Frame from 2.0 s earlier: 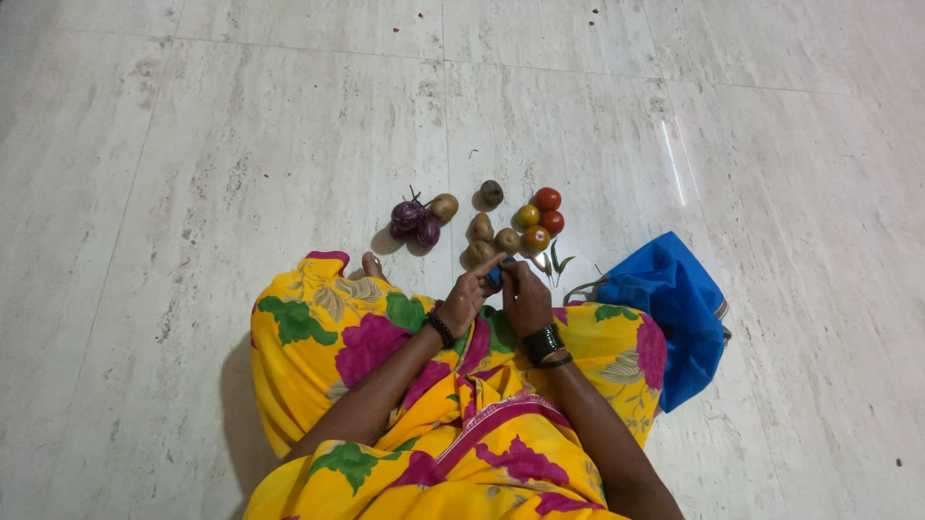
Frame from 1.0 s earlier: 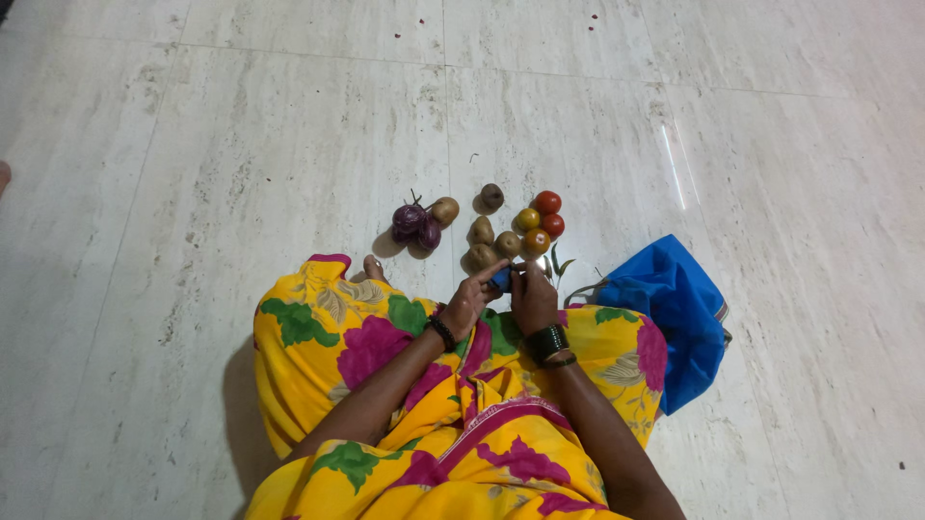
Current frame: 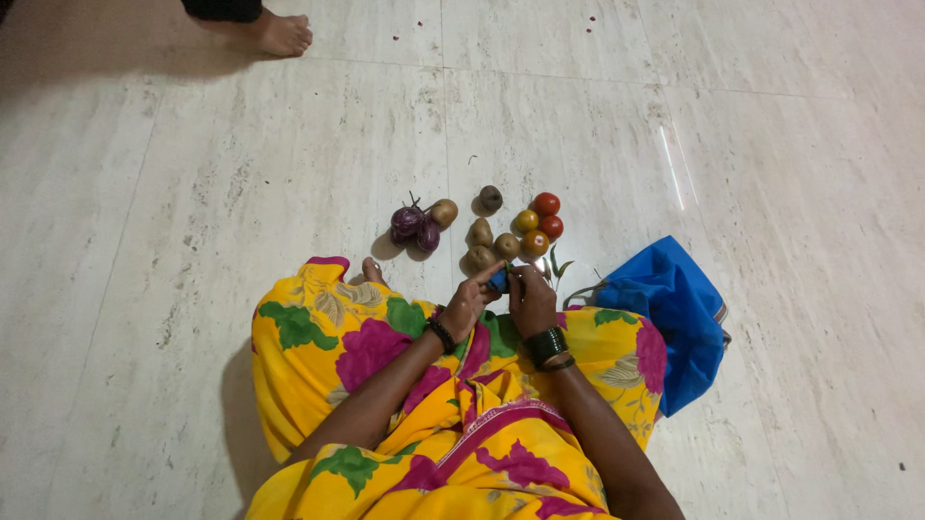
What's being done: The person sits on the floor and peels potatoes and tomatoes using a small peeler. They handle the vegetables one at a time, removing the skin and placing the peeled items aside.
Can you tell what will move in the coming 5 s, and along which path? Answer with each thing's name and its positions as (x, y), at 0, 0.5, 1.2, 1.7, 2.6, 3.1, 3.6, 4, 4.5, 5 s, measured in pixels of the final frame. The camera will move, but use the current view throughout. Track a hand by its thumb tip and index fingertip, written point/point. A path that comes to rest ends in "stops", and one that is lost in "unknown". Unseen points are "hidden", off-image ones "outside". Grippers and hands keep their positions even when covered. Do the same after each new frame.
right hand: (509, 277)/(512, 273) (504, 280)/(506, 274) (511, 276)/(516, 272) (519, 272)/(525, 267) (497, 284)/(501, 275) (500, 284)/(504, 279) (498, 286)/(503, 281) (492, 291)/(497, 284) stops

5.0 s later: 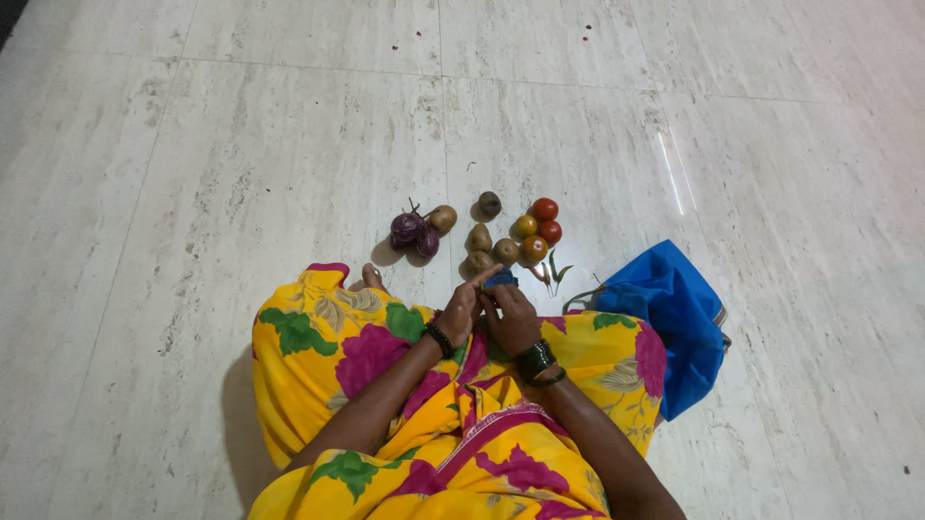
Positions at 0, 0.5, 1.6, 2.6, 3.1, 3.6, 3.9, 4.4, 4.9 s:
small green chili: hidden hidden hidden hidden hidden (492, 284) (515, 273) (512, 276) hidden
right hand: (487, 297)/(491, 292) (486, 296)/(491, 290) (487, 293)/(493, 286) (488, 294)/(492, 286) (488, 292)/(493, 285) (493, 292)/(498, 286) (514, 278)/(518, 272) (510, 280)/(514, 273) (498, 287)/(500, 279)

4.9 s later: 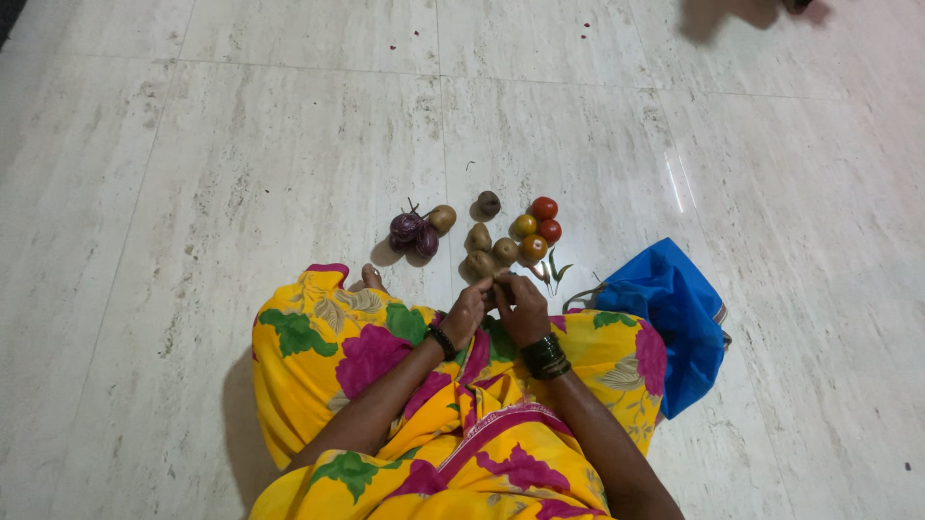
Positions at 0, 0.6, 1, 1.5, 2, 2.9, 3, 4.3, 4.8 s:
small green chili: hidden hidden hidden hidden (492, 283) (513, 275) (501, 275) stops

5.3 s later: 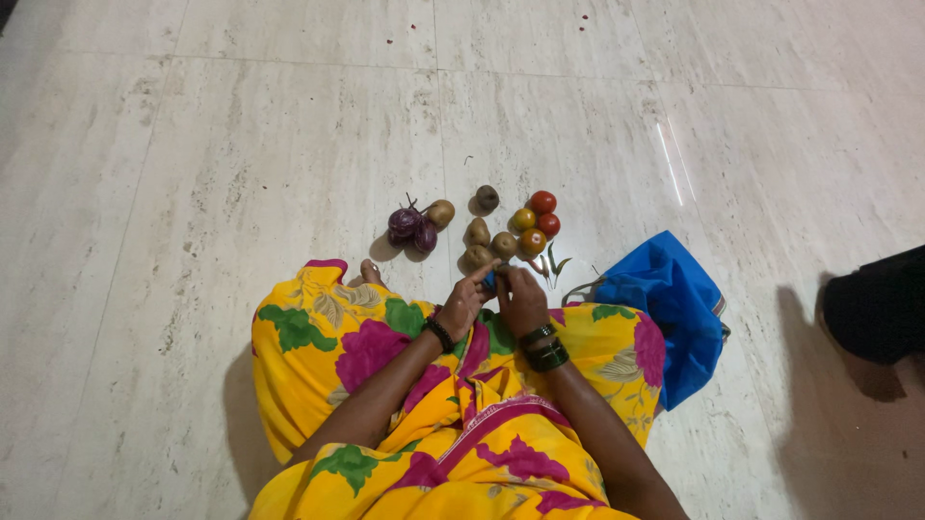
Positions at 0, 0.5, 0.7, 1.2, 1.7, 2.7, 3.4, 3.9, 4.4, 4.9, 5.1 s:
small green chili: (499, 269) (543, 261) stops
small green chili: hidden hidden hidden hidden hidden hidden (549, 245) (508, 266) (481, 273) stops
blue cloth bag: (669, 309) (669, 309) (669, 309) (663, 285) (665, 287) (662, 287) (671, 311) stops
left hand: (473, 272)/(498, 261) (464, 269)/(497, 261) (465, 269)/(494, 259) (464, 268)/(497, 259) (466, 269)/(497, 260) (472, 275)/(497, 259) (459, 268)/(489, 259) (452, 266)/(483, 256) (457, 267)/(483, 254) (459, 269)/(489, 258) (468, 274)/(487, 258)
right hand: (500, 281)/(502, 272) (546, 260)/(552, 255) (603, 256)/(603, 256) (656, 315)/(667, 309) (620, 309)/(632, 291) (671, 300)/(674, 294) (543, 256)/(543, 240) (510, 271)/(511, 264) (487, 285)/(487, 276) stops

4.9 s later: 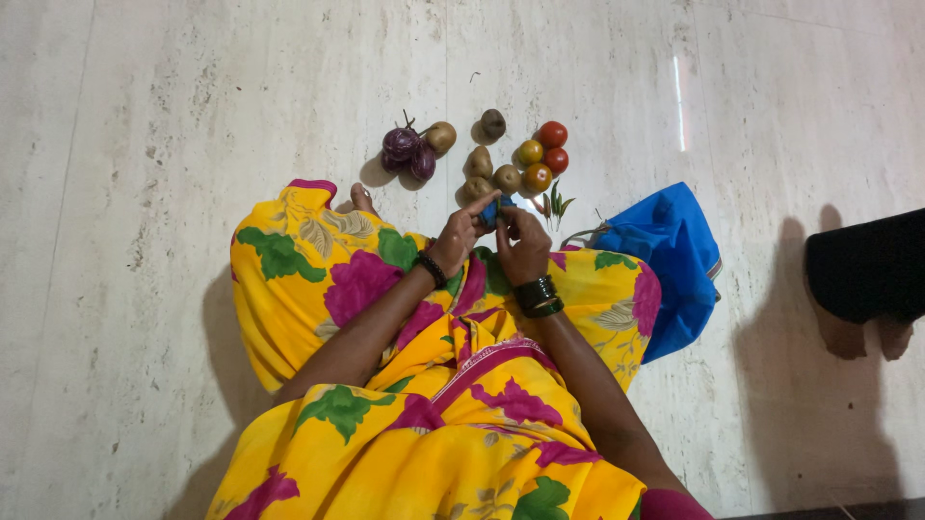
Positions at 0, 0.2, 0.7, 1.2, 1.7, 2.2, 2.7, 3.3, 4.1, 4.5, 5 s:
small green chili: (499, 208) (495, 210) (483, 215) (496, 213) hidden hidden hidden (528, 210) stops
left hand: (467, 202)/(500, 193) (475, 208)/(497, 192) (475, 207)/(498, 193) (474, 208)/(498, 193) (475, 207)/(499, 195) (479, 209)/(504, 195) (481, 209)/(506, 197) (486, 216)/(512, 205) (475, 206)/(502, 192) (484, 214)/(511, 204) (479, 216)/(507, 206)
right hand: (500, 221)/(504, 212) (496, 221)/(502, 215) (487, 228)/(492, 217) (499, 228)/(501, 219) (499, 227)/(500, 216) (506, 226)/(506, 213) (512, 226)/(514, 215) (527, 218)/(529, 208) (495, 236)/(495, 225) (524, 218)/(526, 209) (523, 215)/(525, 205)

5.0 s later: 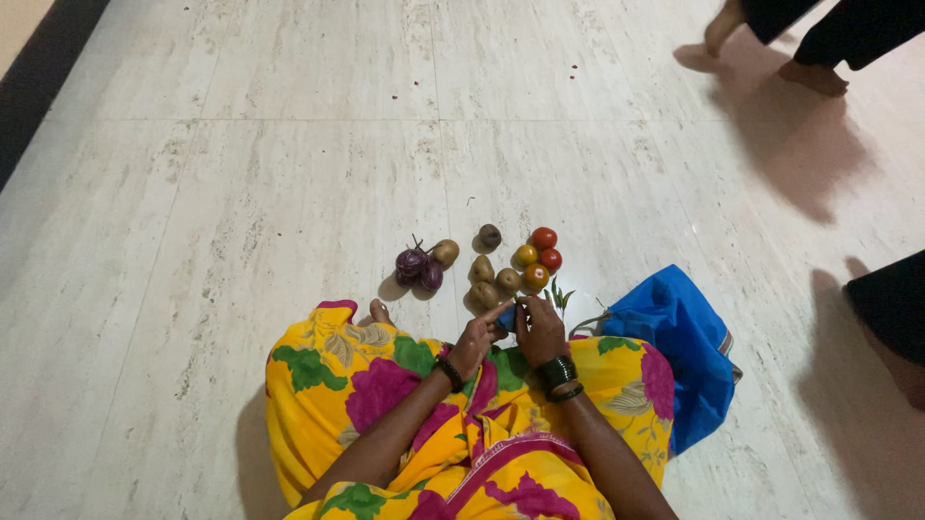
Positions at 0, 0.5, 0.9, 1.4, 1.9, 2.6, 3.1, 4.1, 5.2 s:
small green chili: (520, 303) (516, 303) (504, 305) hidden hidden (500, 306) hidden hidden hidden
left hand: (484, 316)/(509, 304) (483, 316)/(507, 305) (479, 312)/(498, 301) (480, 309)/(500, 299) (472, 305)/(493, 291) (476, 309)/(495, 298) (468, 304)/(494, 292) (474, 311)/(497, 297) (475, 310)/(496, 297)
right hand: (521, 308)/(521, 299) (517, 310)/(520, 299) (506, 319)/(507, 311) (500, 322)/(500, 309) (490, 326)/(489, 311) (505, 316)/(504, 300) (491, 328)/(490, 316) (495, 324)/(496, 314) (497, 322)/(498, 312)

